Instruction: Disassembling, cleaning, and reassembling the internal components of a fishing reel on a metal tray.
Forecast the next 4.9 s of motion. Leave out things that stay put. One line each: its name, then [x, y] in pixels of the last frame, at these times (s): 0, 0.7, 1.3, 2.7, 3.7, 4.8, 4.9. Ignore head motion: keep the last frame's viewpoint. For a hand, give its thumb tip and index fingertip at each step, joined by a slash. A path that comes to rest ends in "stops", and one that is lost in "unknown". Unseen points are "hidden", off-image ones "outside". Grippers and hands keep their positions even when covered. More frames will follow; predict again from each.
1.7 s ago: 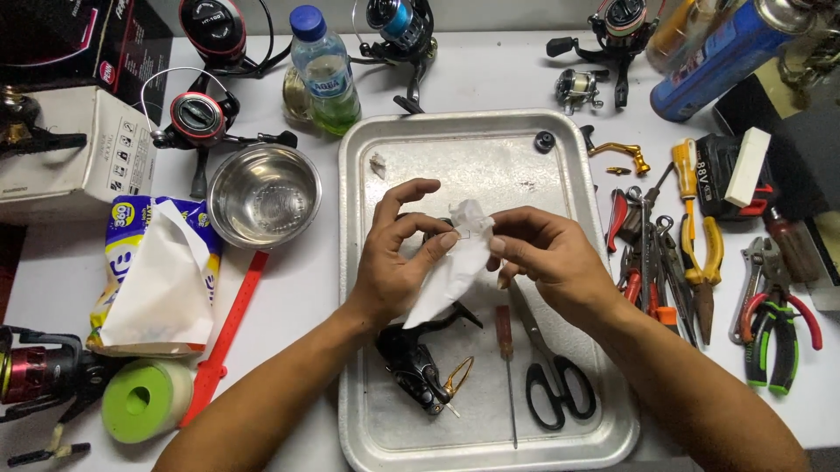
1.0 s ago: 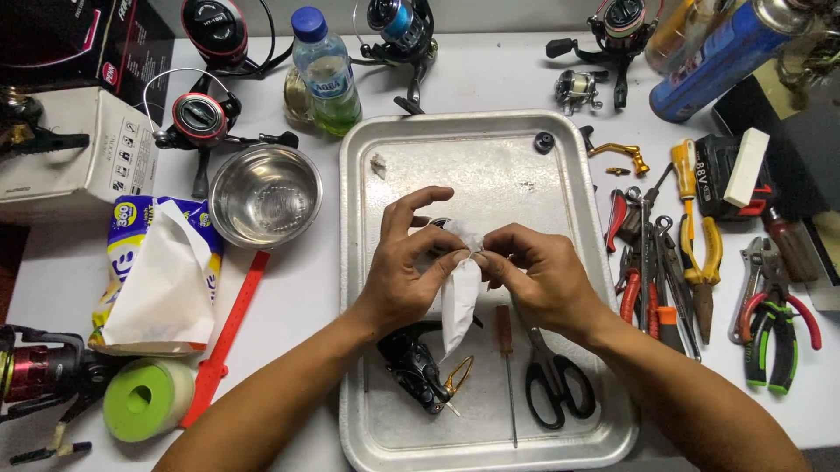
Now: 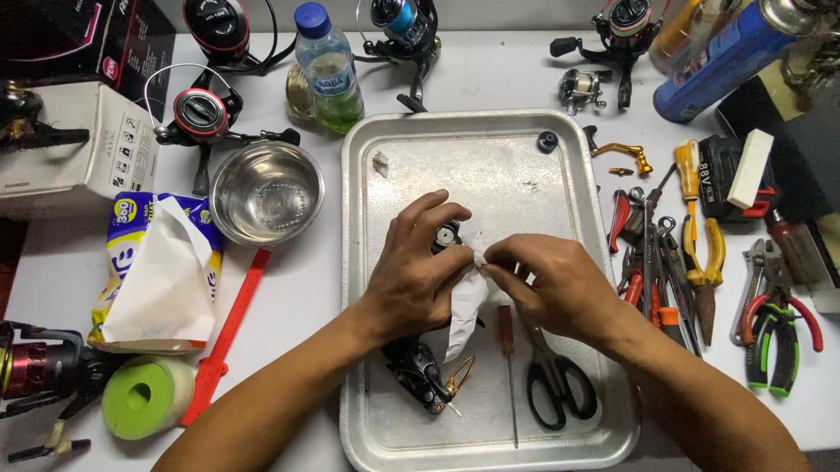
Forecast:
crumpled white tissue: [466, 299] [461, 278] [471, 286] [484, 275] [551, 361] stops
thin wire retaining clip: hidden hidden hidden [486, 249] [484, 266] [478, 264] [477, 263]

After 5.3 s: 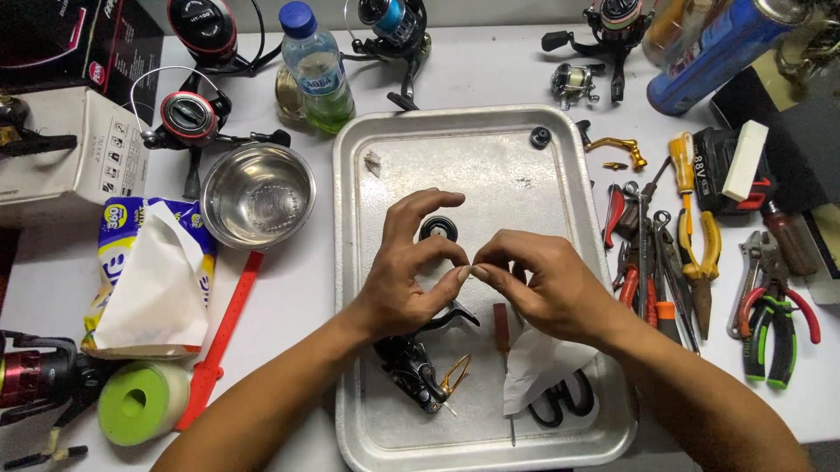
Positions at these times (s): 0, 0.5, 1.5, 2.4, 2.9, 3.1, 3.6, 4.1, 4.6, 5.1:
left hand: [466, 269]/[463, 267] [475, 272]/[470, 270] [474, 269]/[473, 245] [467, 265]/[461, 267] [467, 266]/[464, 269] [467, 267]/[461, 268] [475, 276]/[469, 276] [468, 279]/[480, 280] stops
right hand: [477, 263]/[471, 267] [483, 258]/[476, 257] [484, 258]/[480, 260] [480, 264]/[476, 263] [484, 265]/[475, 266] [485, 264]/[479, 263] [490, 272]/[494, 276] [493, 273]/[497, 277] [492, 281]/[488, 278] [491, 285]/[486, 285]

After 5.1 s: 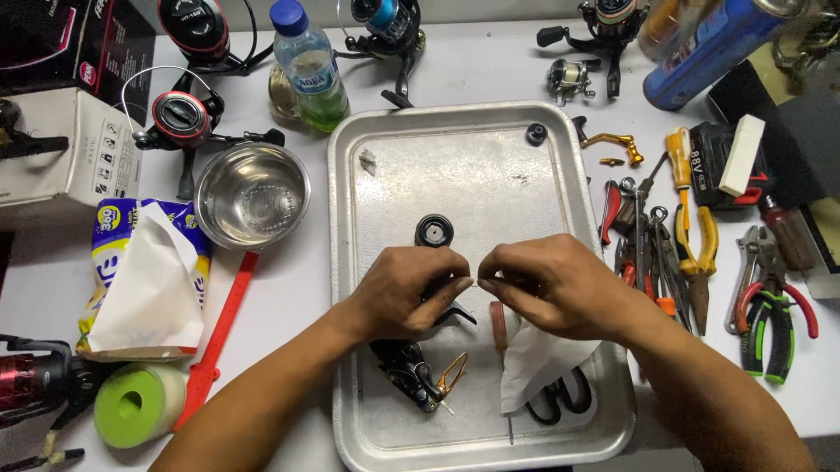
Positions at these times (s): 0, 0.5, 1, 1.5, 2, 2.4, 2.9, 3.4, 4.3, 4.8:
thin wire retaining clip: [474, 279] [471, 276] [476, 258] [476, 269] [471, 256] [470, 261] [473, 263] [469, 257] [514, 140] [510, 143]
left hand: [468, 278]/[474, 277] [464, 277]/[470, 274] [457, 266]/[462, 265] [469, 270]/[470, 245] [461, 263]/[460, 263] [459, 259]/[461, 266] [460, 262]/[464, 266] [457, 255]/[464, 257] [411, 236]/[412, 202] [453, 251]/[433, 198]
right hand: [488, 284]/[483, 284] [484, 282]/[481, 282] [489, 256]/[484, 263] [479, 264]/[483, 277] [480, 248]/[481, 269] [478, 259]/[478, 270] [479, 262]/[479, 270] [478, 260]/[476, 266] [516, 140]/[518, 142] [515, 228]/[518, 220]

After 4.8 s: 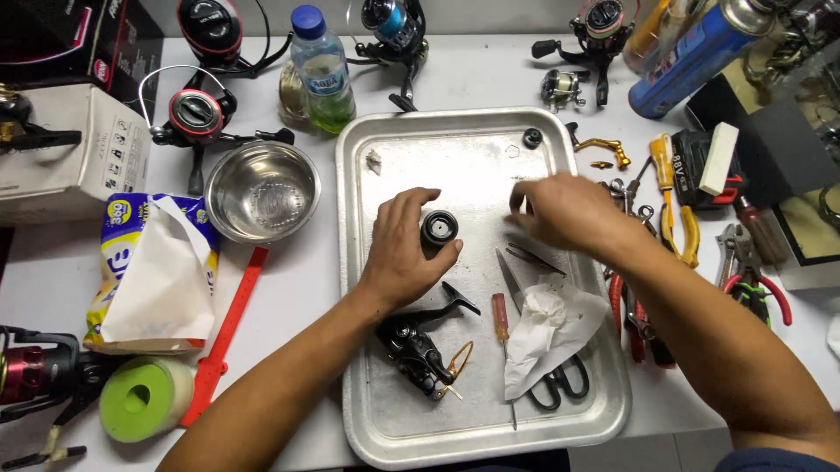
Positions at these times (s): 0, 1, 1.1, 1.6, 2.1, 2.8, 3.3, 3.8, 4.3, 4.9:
metal tweezers: [535, 258] [514, 190] [511, 189] [511, 188] [508, 182] [490, 214] [481, 222] stops
left hand: [459, 245]/[439, 195] [460, 256]/[436, 201] [460, 255]/[436, 201] [456, 258]/[435, 210] [457, 256]/[434, 208] [461, 249]/[442, 212] [461, 248]/[454, 204] [460, 245]/[462, 202] stops
right hand: [516, 225]/[518, 217] [519, 197]/[525, 195] [516, 194]/[522, 194] [517, 196]/[525, 198] [516, 191]/[520, 186] [492, 223]/[491, 211] [482, 223]/[478, 216] [482, 226]/[473, 219] stops

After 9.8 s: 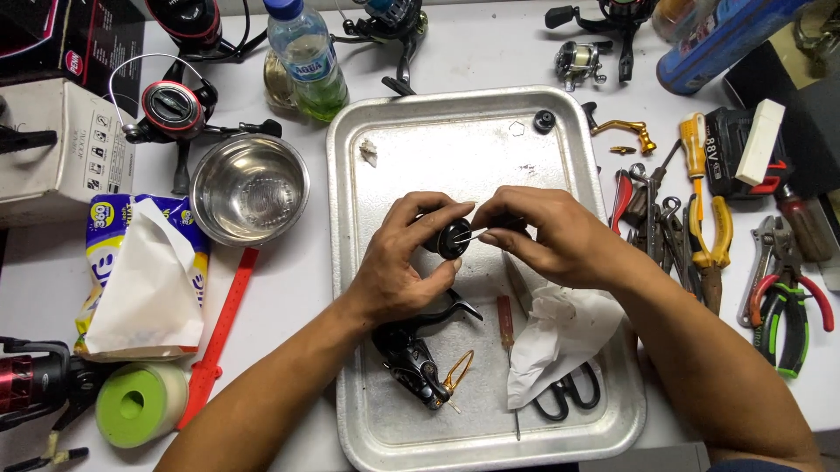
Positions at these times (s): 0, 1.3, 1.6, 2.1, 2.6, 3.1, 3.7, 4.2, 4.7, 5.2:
black reel spool: [451, 237] [452, 235] [458, 236] [465, 245] stops
metal tweezers: [482, 232] [476, 235] [498, 231] [487, 243] [488, 244] [492, 247] [496, 247] stops
left hand: [457, 260]/[468, 205] [467, 260]/[465, 197] [471, 264]/[470, 205] [476, 272]/[480, 215] [477, 273]/[480, 215] [483, 273]/[483, 220] [475, 271]/[477, 217] stops
right hand: [481, 231]/[476, 225] [489, 232]/[489, 243] [512, 239]/[508, 227] [500, 242]/[493, 241] [506, 247]/[494, 242] [516, 251]/[507, 254] [500, 254]/[502, 242] [502, 256]/[498, 247] [499, 252]/[500, 238] [496, 253]/[494, 236]

